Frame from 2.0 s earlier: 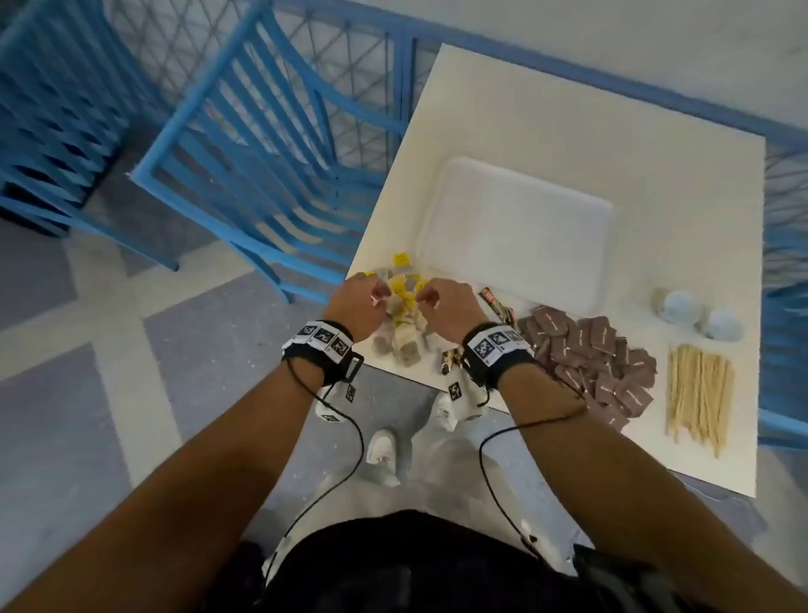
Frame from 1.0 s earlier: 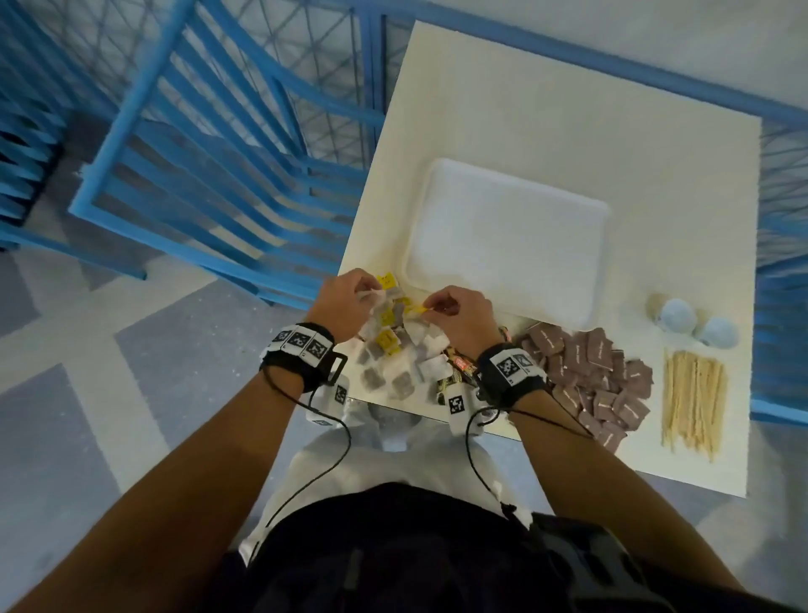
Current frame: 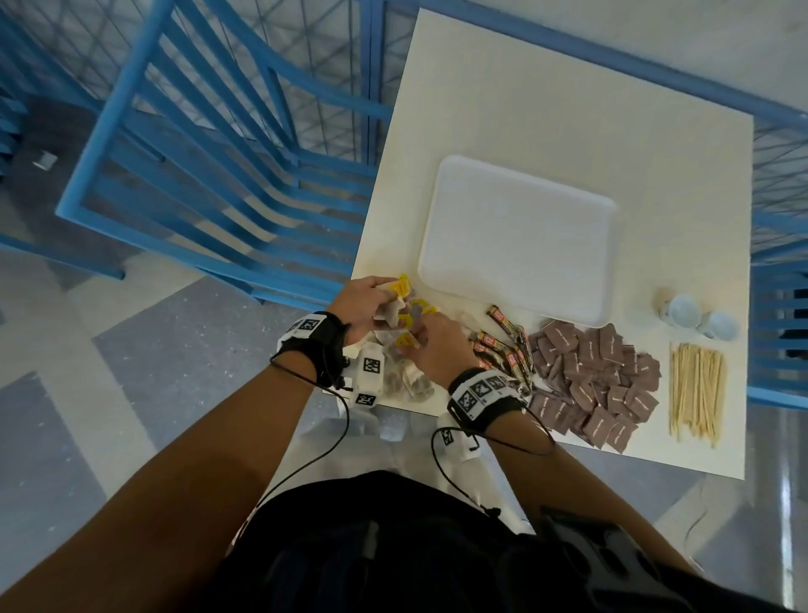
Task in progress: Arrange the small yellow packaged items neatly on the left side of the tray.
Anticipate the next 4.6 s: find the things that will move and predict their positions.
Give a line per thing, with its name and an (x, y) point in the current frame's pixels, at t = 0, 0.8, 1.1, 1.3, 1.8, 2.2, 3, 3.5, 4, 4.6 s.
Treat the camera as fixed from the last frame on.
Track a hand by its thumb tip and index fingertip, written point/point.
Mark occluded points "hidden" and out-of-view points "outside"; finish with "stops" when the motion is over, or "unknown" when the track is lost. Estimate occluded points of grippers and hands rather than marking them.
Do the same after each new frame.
tea bag with yellow tag: hidden (467, 267) (484, 222) (483, 203) (467, 169) (456, 163) (459, 154) stops
tea bag with yellow tag: hidden hidden hidden hidden hidden hidden (440, 204) (443, 202) (449, 183) (447, 183)
left hand: (398, 292)/(402, 290) (461, 258)/(461, 274) (475, 239)/(473, 242) (477, 215)/(472, 225) (441, 218)/(443, 223) (435, 220)/(434, 229) (445, 205)/(436, 212) (436, 200)/(441, 208) (438, 203)/(439, 210) (424, 232)/(431, 221)
right hand: (400, 346)/(414, 339) (467, 265)/(469, 273) (494, 210)/(492, 212) (490, 211)/(494, 213) (476, 174)/(475, 176) (466, 170)/(462, 174) (446, 202)/(448, 207) (450, 192)/(453, 193) (450, 176)/(451, 180) (450, 181)/(450, 177)

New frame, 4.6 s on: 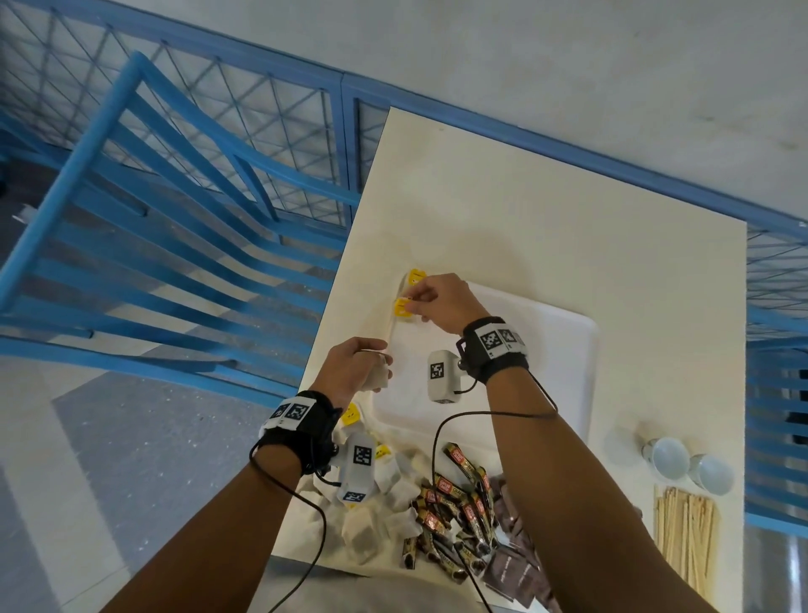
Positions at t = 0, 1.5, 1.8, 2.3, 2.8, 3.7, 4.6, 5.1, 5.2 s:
tea bag with yellow tag: (403, 308) (411, 293) stops
tea bag with yellow tag: hidden (389, 343) (376, 345) (390, 345) (404, 314) (404, 311) stops
tea bag with yellow tag: hidden hidden hidden hidden (370, 365) (371, 354) (394, 338) (400, 326) (400, 325)
left hand: (374, 364)/(383, 351) (382, 338)/(382, 337) (381, 337)/(379, 337) (381, 348)/(399, 356) (376, 359)/(388, 364) (380, 360)/(385, 354) (383, 351)/(384, 351) (362, 361)/(369, 359) (360, 361)/(369, 359)
right hand: (407, 305)/(408, 299) (409, 329)/(405, 333) (402, 334)/(404, 320) (394, 328)/(392, 326) (409, 314)/(417, 310) (413, 318)/(414, 323) (400, 338)/(404, 336) (410, 324)/(412, 324) (410, 325)/(412, 323)

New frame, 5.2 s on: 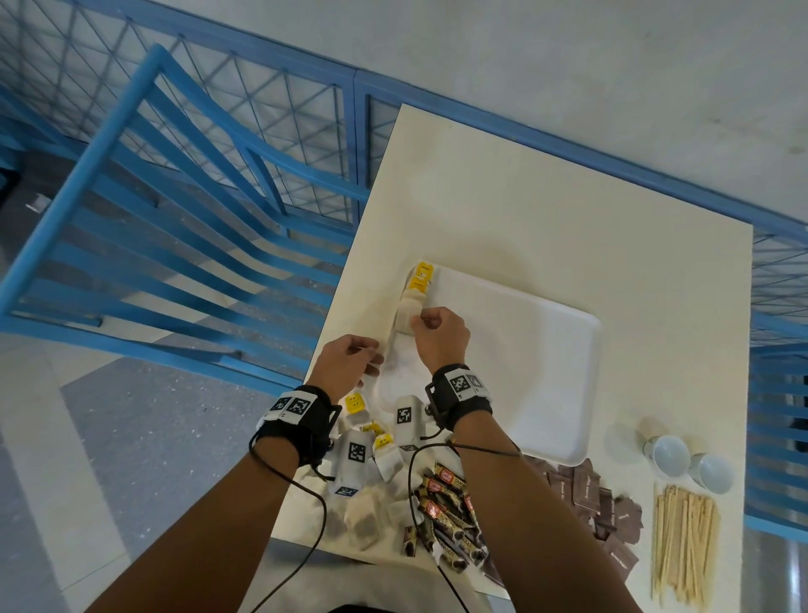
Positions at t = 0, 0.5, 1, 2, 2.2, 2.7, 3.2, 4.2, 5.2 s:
tea bag with yellow tag: hidden hidden hidden (378, 422) (378, 413) (400, 367) (395, 358) (406, 339) (405, 327)
tea bag with yellow tag: hidden hidden hidden (410, 436) (411, 413) (415, 375) (406, 369) (378, 367) (377, 364)
left hand: (366, 351)/(375, 349) (357, 368)/(360, 365) (359, 456)/(343, 439) (373, 408)/(366, 408) (377, 391)/(383, 402) (404, 372)/(408, 358) (401, 363)/(401, 349) (377, 376)/(379, 364) (372, 363)/(375, 373)
right hand: (417, 317)/(418, 316) (407, 351)/(403, 348) (382, 459)/(381, 428) (424, 405)/(411, 400) (422, 381)/(415, 376) (421, 347)/(425, 330) (418, 348)/(415, 349) (413, 333)/(415, 339) (380, 354)/(385, 355)

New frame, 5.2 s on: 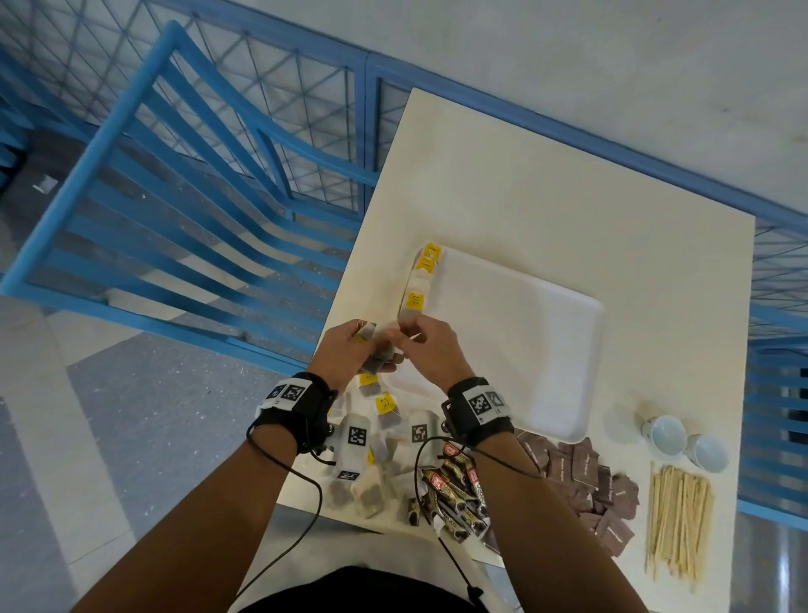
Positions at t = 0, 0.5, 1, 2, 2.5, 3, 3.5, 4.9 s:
tea bag with yellow tag: (388, 336) (400, 330) (410, 318) (411, 311) stops
tea bag with yellow tag: hidden (371, 341) (367, 345) (385, 344) (407, 325) stops
tea bag with yellow tag: hidden hidden hidden hidden (355, 356) (366, 346) (386, 350) (406, 334)
left hand: (381, 337)/(384, 347) (384, 345)/(383, 349) (370, 343)/(368, 345) (380, 339)/(380, 342) (361, 373)/(368, 350) (373, 350)/(371, 351) (382, 364)/(379, 366) (353, 377)/(355, 377)
right hand: (390, 329)/(394, 330) (406, 329)/(407, 328) (416, 316)/(423, 316) (397, 346)/(403, 347) (412, 334)/(417, 338) (403, 332)/(404, 333) (386, 352)/(394, 350) (414, 365)/(411, 361)

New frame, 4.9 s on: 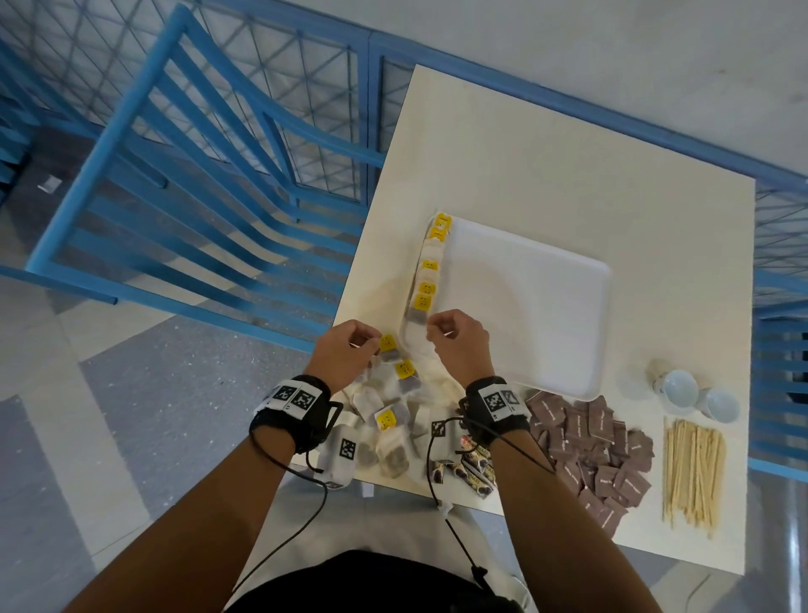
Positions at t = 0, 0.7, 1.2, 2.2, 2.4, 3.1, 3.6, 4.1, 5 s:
tea bag with yellow tag: (405, 374) (404, 373) (425, 402) (431, 375) (430, 360) (423, 318) (418, 314) stops
left hand: (374, 340)/(376, 341) (380, 409)/(381, 400) (387, 386)/(392, 366) (386, 373)/(399, 362) (400, 364)/(408, 358) (380, 340)/(382, 332) (372, 339)/(375, 328) (373, 338)/(380, 328) (380, 321)/(385, 326)
right hand: (432, 327)/(429, 324) (410, 378)/(415, 367) (425, 407)/(433, 399) (424, 386)/(431, 386) (418, 371)/(425, 367) (432, 314)/(431, 315) (424, 306)/(425, 306) (426, 305)/(430, 304) (404, 329)/(407, 327)

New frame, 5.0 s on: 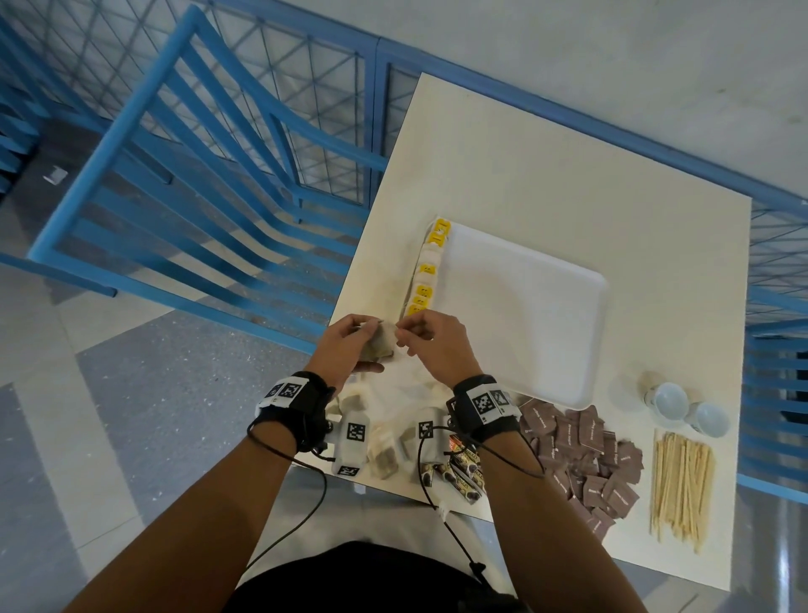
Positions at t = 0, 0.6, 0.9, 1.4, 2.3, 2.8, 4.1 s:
tea bag with yellow tag: (384, 339) (411, 325) (408, 334) (410, 330) stops
tea bag with yellow tag: hidden (367, 348) (365, 350) (368, 349) (372, 349) (376, 349) (415, 337)
left hand: (375, 322)/(380, 327) (361, 327)/(370, 335) (360, 329)/(367, 337) (366, 339)/(370, 335) (369, 342)/(374, 337) (373, 344)/(382, 335) (368, 345)/(371, 343)
right hand: (399, 332)/(402, 329) (426, 318)/(422, 318) (417, 324)/(415, 325) (424, 315)/(423, 310) (417, 326)/(426, 329) (420, 327)/(420, 326) (417, 334)/(419, 335)

